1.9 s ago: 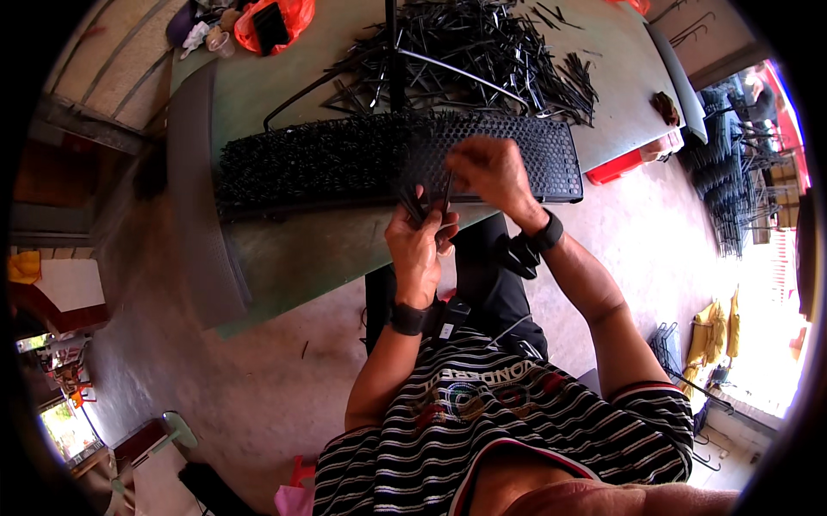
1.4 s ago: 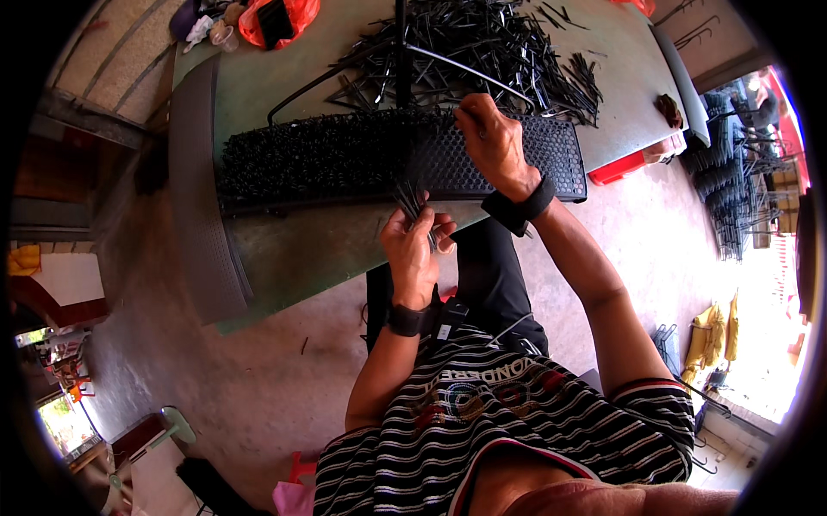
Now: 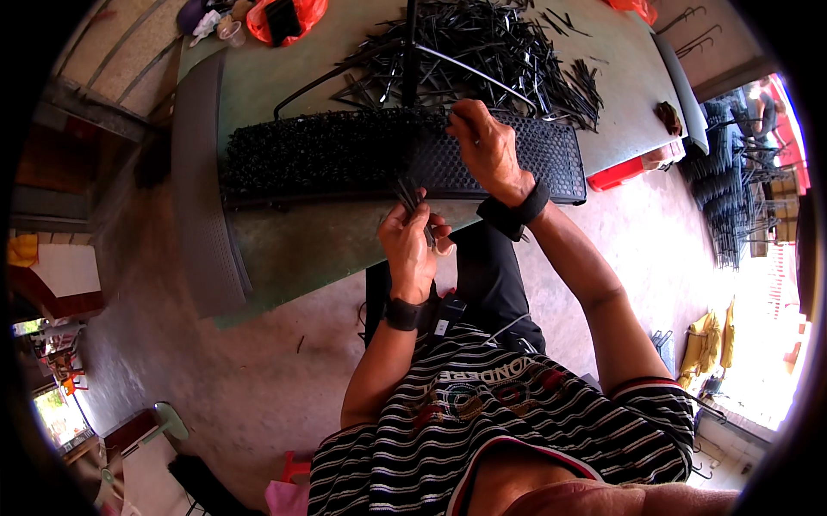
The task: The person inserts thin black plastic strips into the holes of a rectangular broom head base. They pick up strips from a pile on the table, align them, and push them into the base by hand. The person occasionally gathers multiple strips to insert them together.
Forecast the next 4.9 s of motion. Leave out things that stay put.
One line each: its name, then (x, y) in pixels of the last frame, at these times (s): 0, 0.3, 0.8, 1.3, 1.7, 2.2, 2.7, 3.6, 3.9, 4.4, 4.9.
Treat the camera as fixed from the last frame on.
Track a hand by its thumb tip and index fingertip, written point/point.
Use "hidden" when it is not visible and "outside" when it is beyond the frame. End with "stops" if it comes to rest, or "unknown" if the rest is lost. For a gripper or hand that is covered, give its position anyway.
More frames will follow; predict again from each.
small bundle of black plastic strips: (416, 206) (416, 207) (434, 207) (420, 201) (420, 205) (421, 206) (418, 206) (425, 222) (395, 210) (426, 208) (418, 204)
thin black plastic strip: hidden hidden hidden hidden hidden hidden hidden (448, 201) (466, 183) hidden hidden
left hand: (426, 204)/(428, 193) (426, 203)/(429, 193) (441, 202)/(445, 197) (426, 203)/(434, 197) (420, 203)/(427, 198) (420, 201)/(423, 194) (417, 204)/(421, 195) (414, 203)/(419, 200) (392, 202)/(396, 198) (422, 206)/(417, 197) (425, 212)/(423, 205)
right hand: (457, 120)/(458, 110) (445, 131)/(443, 124) (442, 185)/(438, 180) (461, 124)/(470, 114) (448, 121)/(453, 115) (441, 126)/(445, 116) (425, 130)/(433, 126) (453, 185)/(451, 182) (484, 181)/(483, 172) (443, 251)/(439, 227) (460, 138)/(463, 123)

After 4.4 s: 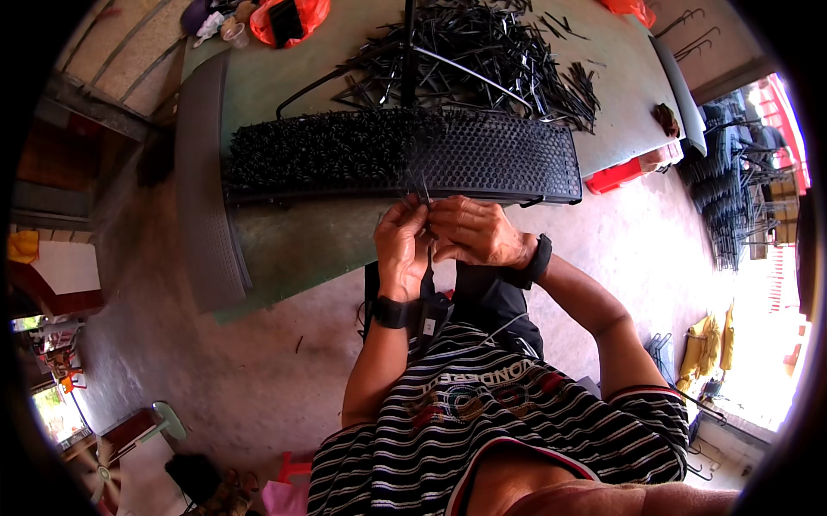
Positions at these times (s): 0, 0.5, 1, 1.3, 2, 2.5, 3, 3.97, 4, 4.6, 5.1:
left hand: (420, 204)/(415, 196) (423, 210)/(421, 203) (422, 209)/(420, 203) (437, 210)/(433, 198) (424, 210)/(427, 197) (459, 210)/(451, 193) (458, 211)/(456, 199) (449, 192)/(450, 153) (448, 194)/(449, 155) (450, 198)/(470, 158) (446, 209)/(470, 167)
right hand: (440, 248)/(437, 224) (457, 137)/(460, 123) (434, 136)/(434, 127) (430, 185)/(431, 176) (451, 131)/(451, 122) (484, 120)/(490, 110) (469, 110)/(472, 105) (550, 175)/(548, 190) (549, 178)/(547, 193) (606, 145)/(618, 135) (557, 55)/(576, 63)

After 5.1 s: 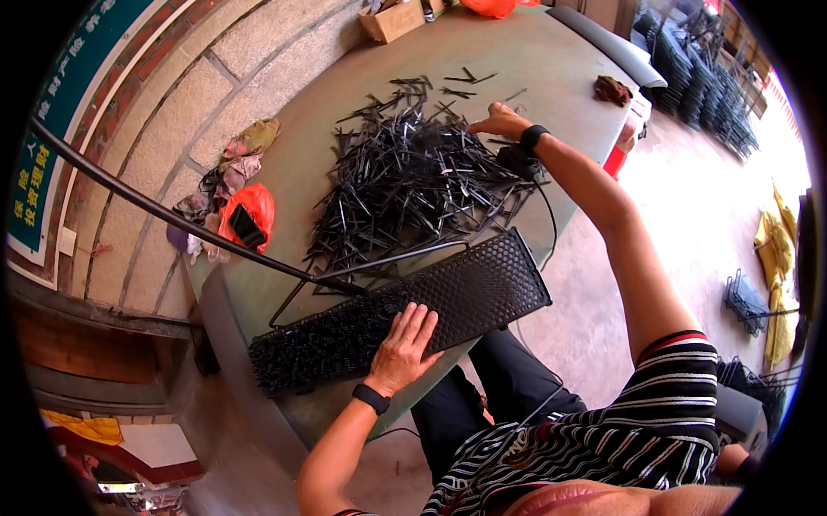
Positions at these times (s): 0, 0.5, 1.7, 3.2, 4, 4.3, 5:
right hand: (468, 130)/(492, 118) (443, 145)/(463, 133) (446, 151)/(468, 148) (524, 131)/(528, 129) (510, 197)/(488, 175) (516, 233)/(493, 227) (497, 160)/(502, 125)

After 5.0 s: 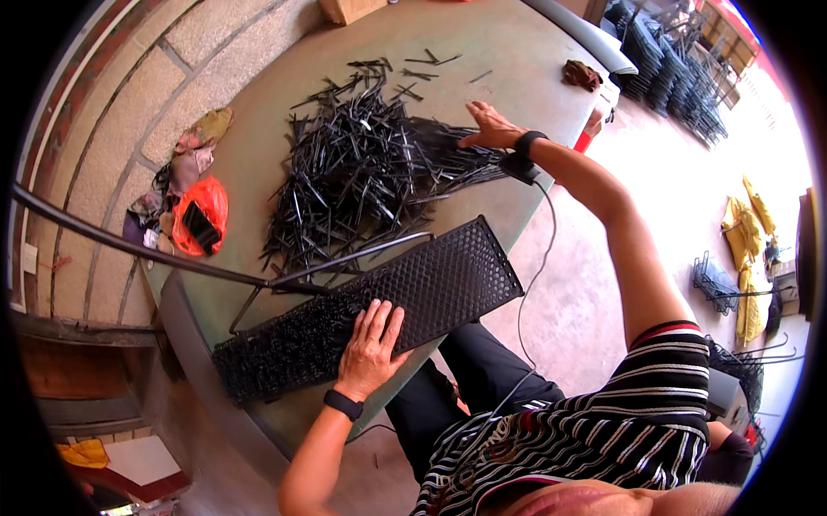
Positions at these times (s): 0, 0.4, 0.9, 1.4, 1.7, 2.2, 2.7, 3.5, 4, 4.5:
thick bundle of black plastic strips: hidden hidden hidden hidden hidden (434, 112) (411, 95) (373, 136) (377, 149) (372, 155)
left hand: (406, 351)/(401, 309) (403, 353)/(396, 313) (406, 352)/(399, 312) (410, 351)/(405, 308) (410, 353)/(404, 310) (409, 348)/(404, 306) (394, 226)/(381, 201) (344, 123)/(353, 121) (344, 133)/(345, 136) (338, 138)/(342, 143)
right hand: (462, 144)/(467, 107) (434, 160)/(445, 148) (441, 157)/(444, 148) (447, 153)/(452, 138) (447, 144)/(444, 126) (459, 127)/(453, 110) (425, 116)/(431, 103) (396, 154)/(366, 107) (404, 162)/(421, 150) (401, 164)/(410, 158)

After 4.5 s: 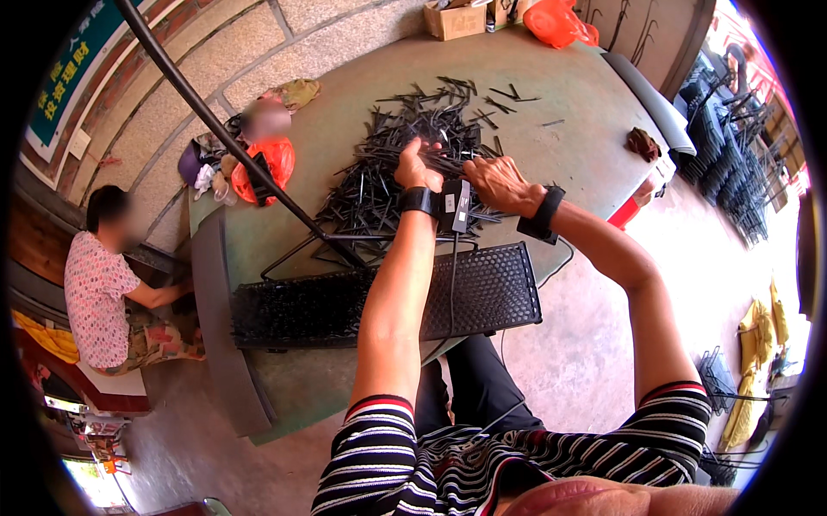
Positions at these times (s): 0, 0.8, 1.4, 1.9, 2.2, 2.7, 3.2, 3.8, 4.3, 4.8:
thick bundle of black plastic strips: (442, 163) (423, 142) (461, 149) (466, 151) (469, 152) (474, 169) (461, 164) (433, 157) (444, 146) (385, 337)
left hand: (416, 140)/(418, 145) (442, 160)/(440, 158) (475, 166)/(478, 158) (478, 164)/(479, 157) (482, 164)/(480, 163) (462, 133)/(477, 149) (462, 143)/(471, 148) (428, 133)/(413, 134) (465, 147)/(460, 138) (408, 351)/(416, 319)
right hand: (466, 177)/(475, 175) (485, 174)/(495, 167) (469, 103)/(457, 110) (473, 102)/(462, 108) (482, 100)/(474, 99) (484, 112)/(462, 126) (469, 173)/(469, 139) (507, 124)/(471, 144) (494, 110)/(483, 141) (443, 269)/(405, 310)

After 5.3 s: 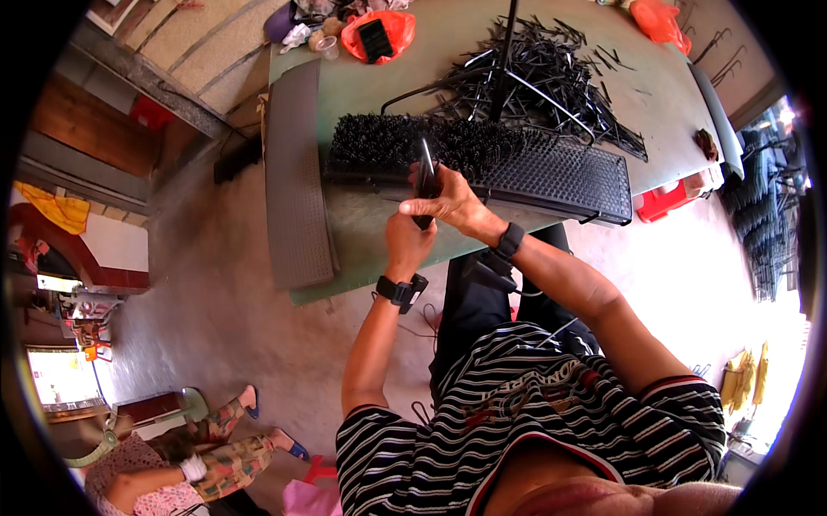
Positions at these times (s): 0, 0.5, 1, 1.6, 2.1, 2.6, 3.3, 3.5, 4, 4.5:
thick bundle of black plastic strips: (424, 187) (415, 204) (407, 212) (409, 219) (423, 265) (423, 275) (419, 257) (405, 246) (415, 221) (410, 227)
left hand: (432, 220)/(423, 207) (430, 213)/(403, 191) (421, 224)/(411, 220) (425, 239)/(425, 216) (445, 280)/(443, 260) (438, 270)/(436, 254) (420, 237)/(427, 232) (417, 235)/(411, 229) (431, 227)/(400, 209) (437, 234)/(428, 221)
right hand: (402, 208)/(418, 181) (403, 195)/(409, 200) (404, 202)/(399, 195) (411, 177)/(420, 184) (416, 196)/(424, 202) (422, 189)/(433, 198) (449, 291)/(432, 252) (431, 253)/(430, 214) (399, 240)/(408, 207) (422, 224)/(424, 211)

